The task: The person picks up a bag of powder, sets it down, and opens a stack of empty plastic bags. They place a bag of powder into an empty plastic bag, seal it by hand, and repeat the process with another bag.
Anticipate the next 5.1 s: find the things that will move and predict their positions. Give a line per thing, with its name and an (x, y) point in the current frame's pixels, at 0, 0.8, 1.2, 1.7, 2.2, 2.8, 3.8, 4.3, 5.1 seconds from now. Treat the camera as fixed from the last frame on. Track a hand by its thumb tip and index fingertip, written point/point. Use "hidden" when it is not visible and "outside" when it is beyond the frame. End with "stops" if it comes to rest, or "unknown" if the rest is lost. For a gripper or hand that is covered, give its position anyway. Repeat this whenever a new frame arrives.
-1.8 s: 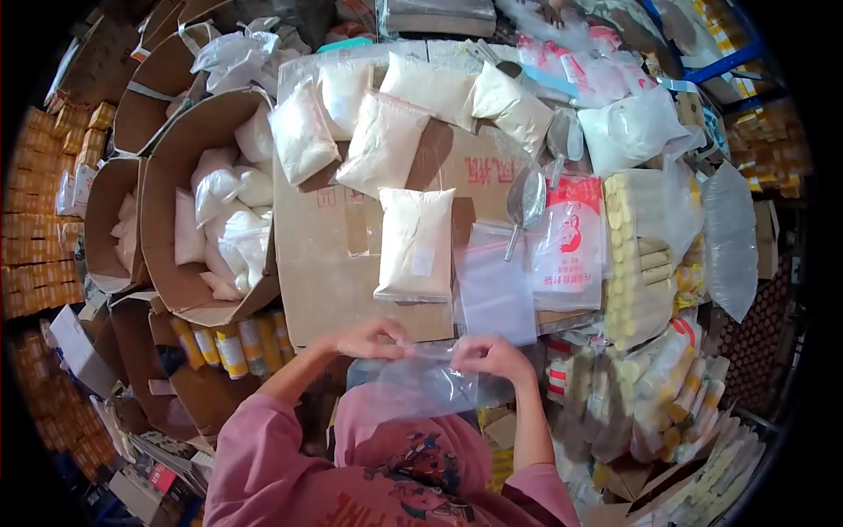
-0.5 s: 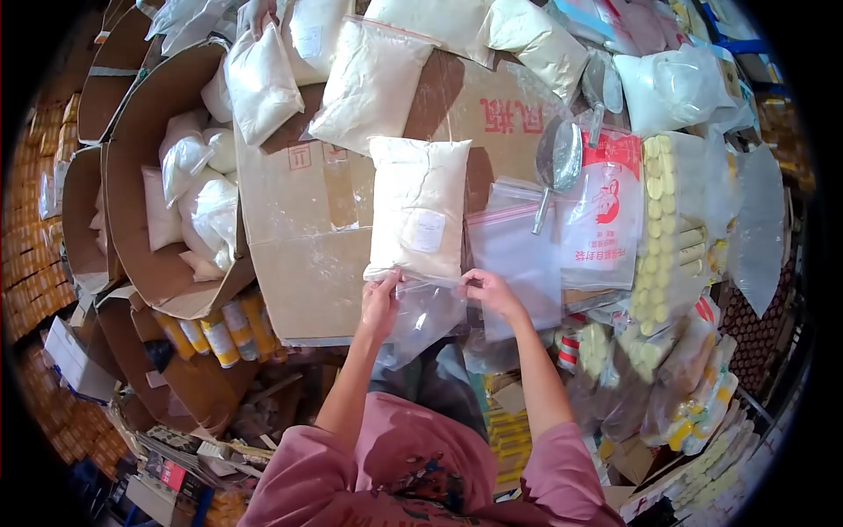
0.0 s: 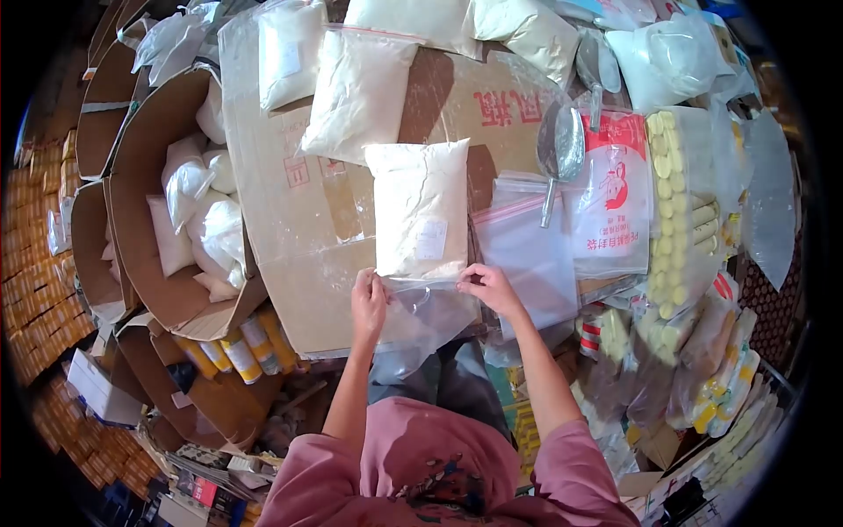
bag of white powder: (419, 212) (419, 212) (419, 207) (422, 276) (412, 271) (409, 271) (415, 232) (420, 235) (425, 228)
clear zip bag: (421, 320) (425, 307) (421, 304) (427, 364) (403, 323) (400, 325) (415, 289) (426, 266) (425, 261)
left hand: (377, 274)/(384, 274) (384, 282)/(383, 266) (393, 277)/(387, 276) (390, 322)/(388, 341) (364, 275)/(381, 276) (351, 287)/(379, 280) (374, 247)/(377, 236) (382, 238)/(383, 228) (392, 238)/(385, 229)
right hand: (458, 287)/(461, 285) (461, 276)/(466, 280) (457, 272)/(459, 260) (464, 305)/(465, 305) (438, 289)/(434, 275) (430, 254)/(421, 263) (464, 248)/(467, 249) (445, 219)/(449, 227) (463, 229)/(453, 247)

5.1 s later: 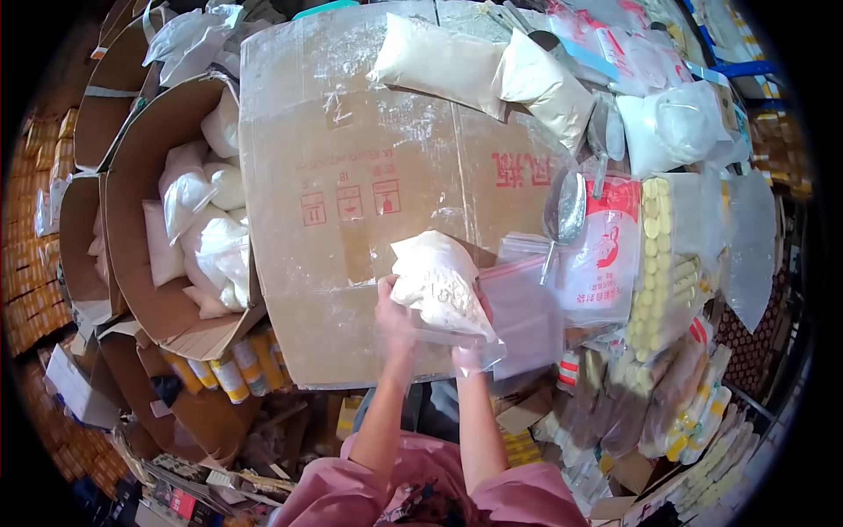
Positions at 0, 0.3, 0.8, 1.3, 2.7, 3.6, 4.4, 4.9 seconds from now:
bag of white powder: (437, 281) (436, 278) (438, 277) (427, 287) (423, 310) (448, 338) (430, 413) (417, 460)
clear zip bag: (441, 316) (440, 308) (437, 303) (423, 311) (416, 330) (434, 363) (431, 425) (417, 462)
left hand: (412, 294)/(406, 284) (406, 297)/(397, 280) (417, 262)/(412, 265) (412, 271)/(419, 280) (389, 313)/(399, 298) (433, 351)/(438, 319) (384, 434)/(393, 416) (369, 475)/(369, 470)
right hand: (477, 290)/(467, 305) (468, 280)/(469, 277) (465, 280)/(458, 284) (455, 299)/(445, 281) (456, 305)/(458, 314) (460, 352)/(452, 335) (471, 417)/(466, 412) (466, 473)/(480, 457)

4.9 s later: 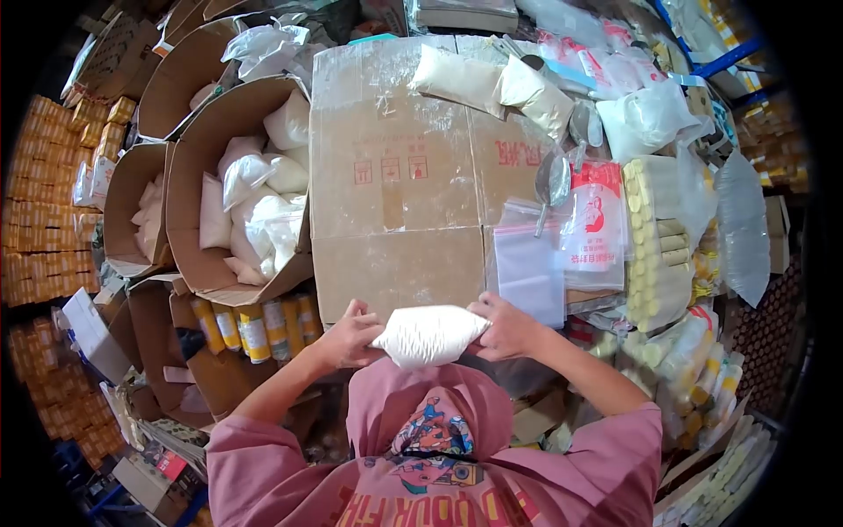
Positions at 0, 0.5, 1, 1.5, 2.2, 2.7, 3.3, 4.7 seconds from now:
bag of white powder: (429, 335) (447, 328) (449, 324) (446, 321) (442, 312) (443, 298) (437, 308) (438, 297)
clear zip bag: (429, 336) (448, 331) (449, 327) (446, 324) (442, 317) (443, 301) (437, 309) (439, 299)
left hand: (384, 354)/(385, 343) (408, 347)/(396, 342) (419, 351)/(411, 331) (400, 349)/(410, 340) (392, 353)/(394, 346) (400, 321)/(403, 316) (391, 308)/(392, 306) (399, 304)/(399, 295)
right hand: (473, 353)/(485, 340) (474, 354)/(489, 347) (476, 347)/(491, 347) (489, 333)/(488, 332) (502, 335)/(499, 331) (492, 303)/(488, 300) (484, 309)/(482, 301) (408, 322)/(409, 319)

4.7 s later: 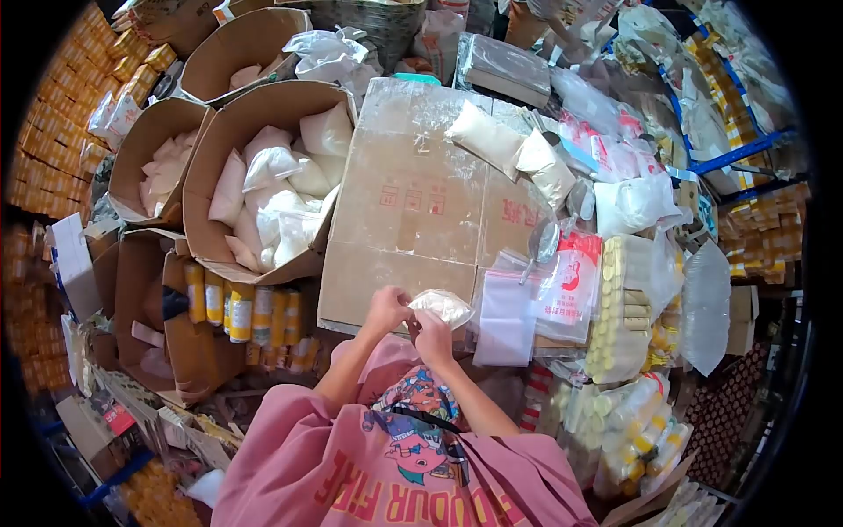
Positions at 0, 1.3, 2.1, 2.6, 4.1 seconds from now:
bag of white powder: (441, 310) (438, 320) (433, 314) (432, 282) (435, 255)
clear zip bag: (441, 311) (438, 321) (432, 315) (432, 278) (435, 252)
left hand: (407, 309)/(408, 302) (409, 330)/(420, 323) (399, 310)/(395, 306) (404, 252)/(402, 253) (416, 230)/(417, 232)
right hand: (413, 324)/(415, 322) (477, 344)/(474, 341) (472, 316)/(471, 313) (466, 268)/(475, 271) (461, 246)/(461, 243)

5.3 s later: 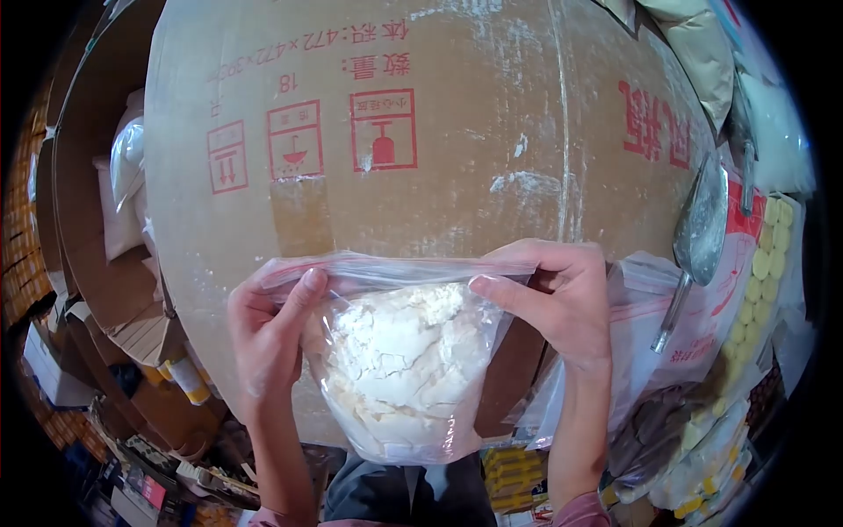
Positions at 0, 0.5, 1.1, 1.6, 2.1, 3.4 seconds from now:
bag of white powder: (402, 369) (390, 368) (380, 372) (369, 376) (355, 384) (340, 382)
clear zip bag: (402, 356) (390, 354) (379, 356) (366, 362) (351, 369) (334, 368)
left hand: (317, 274)/(327, 267) (316, 273)/(328, 265) (315, 271)/(328, 265) (317, 275)/(328, 267) (310, 278)/(324, 268) (292, 298)/(299, 278)
right hand: (484, 281)/(478, 268) (454, 278)/(449, 266) (434, 284)/(433, 267) (396, 282)/(398, 272) (361, 275)/(367, 264) (332, 276)/(332, 265)

